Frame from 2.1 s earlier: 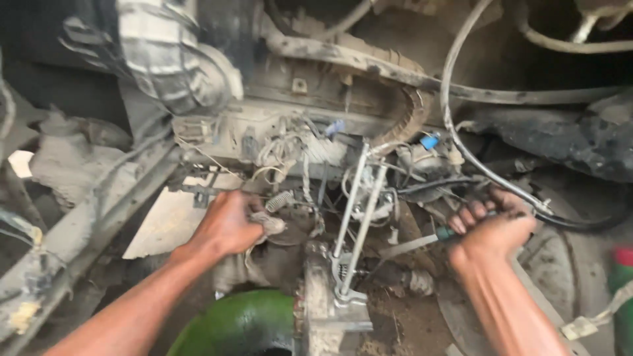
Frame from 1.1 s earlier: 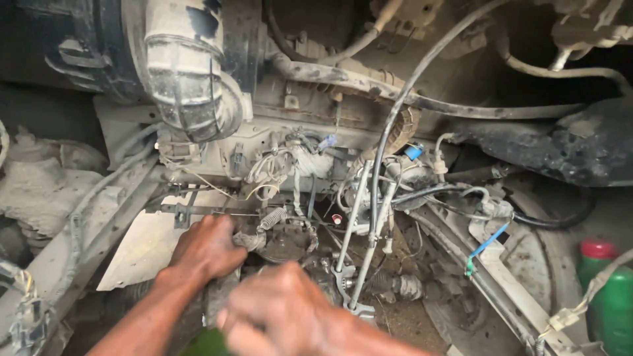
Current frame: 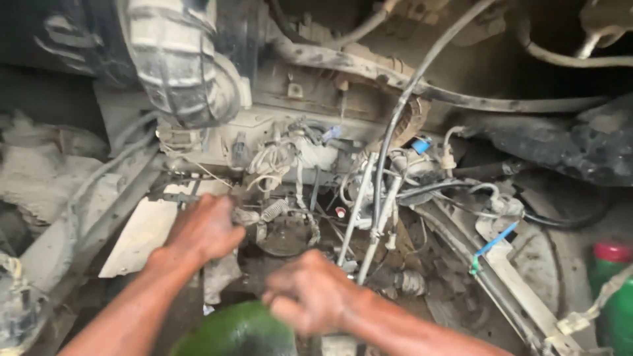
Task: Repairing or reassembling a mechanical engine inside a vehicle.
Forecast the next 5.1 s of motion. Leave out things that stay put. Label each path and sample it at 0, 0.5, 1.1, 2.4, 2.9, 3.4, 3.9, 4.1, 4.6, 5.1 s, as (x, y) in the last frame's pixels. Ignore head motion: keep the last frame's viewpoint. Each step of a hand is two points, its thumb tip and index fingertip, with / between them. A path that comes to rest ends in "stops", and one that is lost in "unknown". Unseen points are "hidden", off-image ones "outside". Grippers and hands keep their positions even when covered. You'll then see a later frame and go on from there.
dirty grey rag: (222, 274) (214, 256) (206, 260) (200, 263) (202, 265) (210, 275) (215, 283) (218, 276) (221, 285) (220, 288)
left hand: (235, 226)/(232, 207) (227, 214)/(219, 199) (223, 215)/(213, 200) (219, 220)/(209, 203) (221, 221)/(211, 206) (198, 256)/(210, 236) (242, 236)/(238, 222) (244, 234)/(244, 228) (243, 237)/(246, 232) (244, 240)/(248, 229)
right hand: (274, 306)/(286, 307) (312, 174)/(313, 198) (300, 163)/(305, 185) (305, 166)/(309, 194) (331, 160)/(315, 182) (305, 168)/(301, 186) (306, 173)/(311, 202) stops

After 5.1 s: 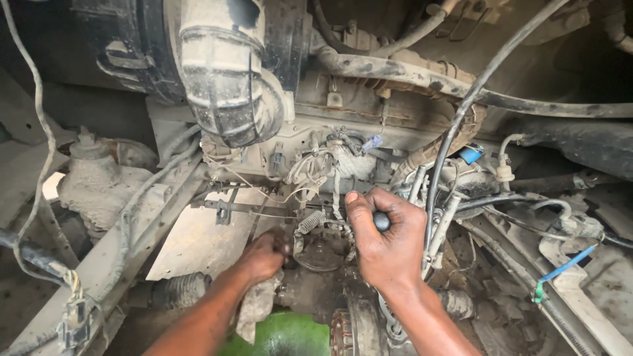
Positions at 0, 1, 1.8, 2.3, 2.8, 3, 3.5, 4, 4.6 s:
dirty grey rag: (257, 305) (264, 295) (263, 307) (226, 319) (240, 329) (235, 330) (242, 329) (248, 329) (245, 337)
green-handled screwdriver: (381, 222) (380, 221) (382, 220) (377, 219) (378, 220) (380, 219) (378, 222) (376, 224) (351, 223)
left hand: (282, 255)/(286, 243) (284, 254)/(288, 253) (287, 263)/(270, 253) (257, 266)/(262, 273) (276, 292)/(278, 282) (273, 296)/(277, 288) (271, 297)/(280, 285) (275, 299)/(266, 292) (279, 298)/(283, 292)
right hand: (353, 196)/(363, 226) (351, 196)/(364, 227) (353, 196)/(365, 226) (351, 197)/(367, 228) (349, 197)/(363, 228) (350, 198)/(364, 228) (347, 203)/(362, 233) (346, 206)/(363, 235) (355, 242)/(341, 222)

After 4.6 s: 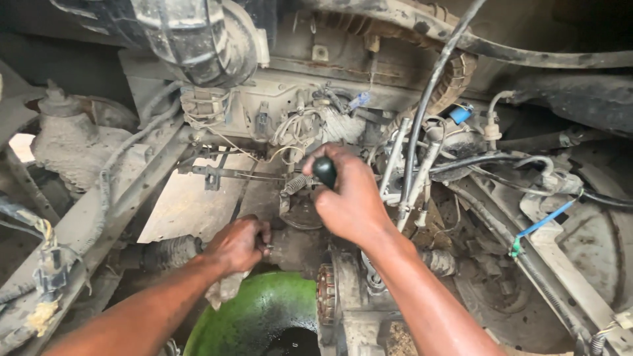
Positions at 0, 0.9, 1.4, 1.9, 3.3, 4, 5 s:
dirty grey rag: (226, 289) (220, 287) (224, 289) (223, 287) (228, 300) (225, 257) (240, 257)
green-handled screwdriver: (324, 171) (333, 167) (329, 170) (327, 169) (324, 168) (320, 161) (289, 203)
left hand: (259, 253)/(263, 247) (245, 258)/(266, 234) (255, 258)/(273, 235) (245, 259)/(260, 239) (258, 250)/(261, 246) (253, 203)/(250, 218) (283, 185)/(278, 166)
right hand: (329, 190)/(314, 170) (327, 181)/(320, 169) (325, 183)/(318, 172) (326, 185)/(316, 173) (319, 183)/(311, 172) (308, 180)/(300, 168) (273, 211)/(280, 203)

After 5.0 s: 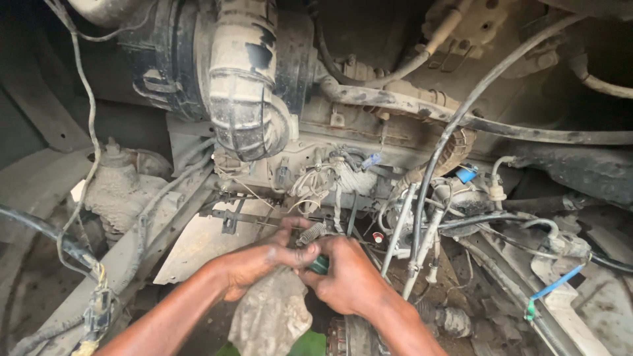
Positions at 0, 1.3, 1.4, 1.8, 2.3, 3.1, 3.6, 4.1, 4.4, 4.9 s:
dirty grey rag: (271, 314) hidden hidden outside (298, 353) (307, 354) (308, 355) outside stops
green-handled screwdriver: (318, 264) outside outside hidden hidden hidden hidden hidden hidden hidden
right hand: (303, 272)/(309, 263) outside outside outside (550, 315)/(524, 331) (496, 322)/(447, 305) (478, 264)/(465, 293) (474, 245)/(472, 281) (464, 271)/(462, 304) (467, 286)/(461, 316)

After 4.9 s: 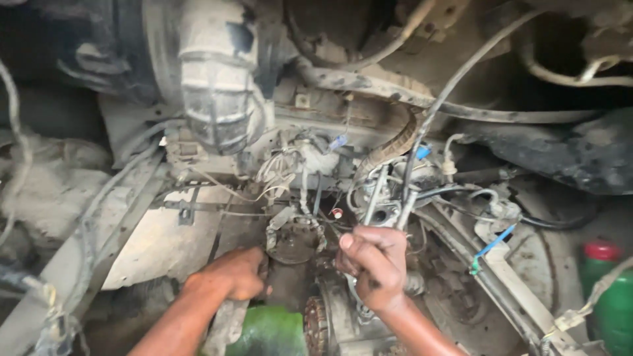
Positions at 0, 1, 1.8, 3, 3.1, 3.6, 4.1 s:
dirty grey rag: (228, 324) (224, 321) (236, 306) (233, 321) stops
left hand: (269, 292)/(258, 280) (270, 292)/(259, 279) (287, 275)/(277, 264) (278, 283)/(265, 271) stops
right hand: (362, 232)/(359, 261) (372, 228)/(373, 259) (355, 233)/(350, 251) (356, 194)/(359, 235) (352, 198)/(357, 237) (359, 196)/(363, 232) (358, 196)/(357, 232)

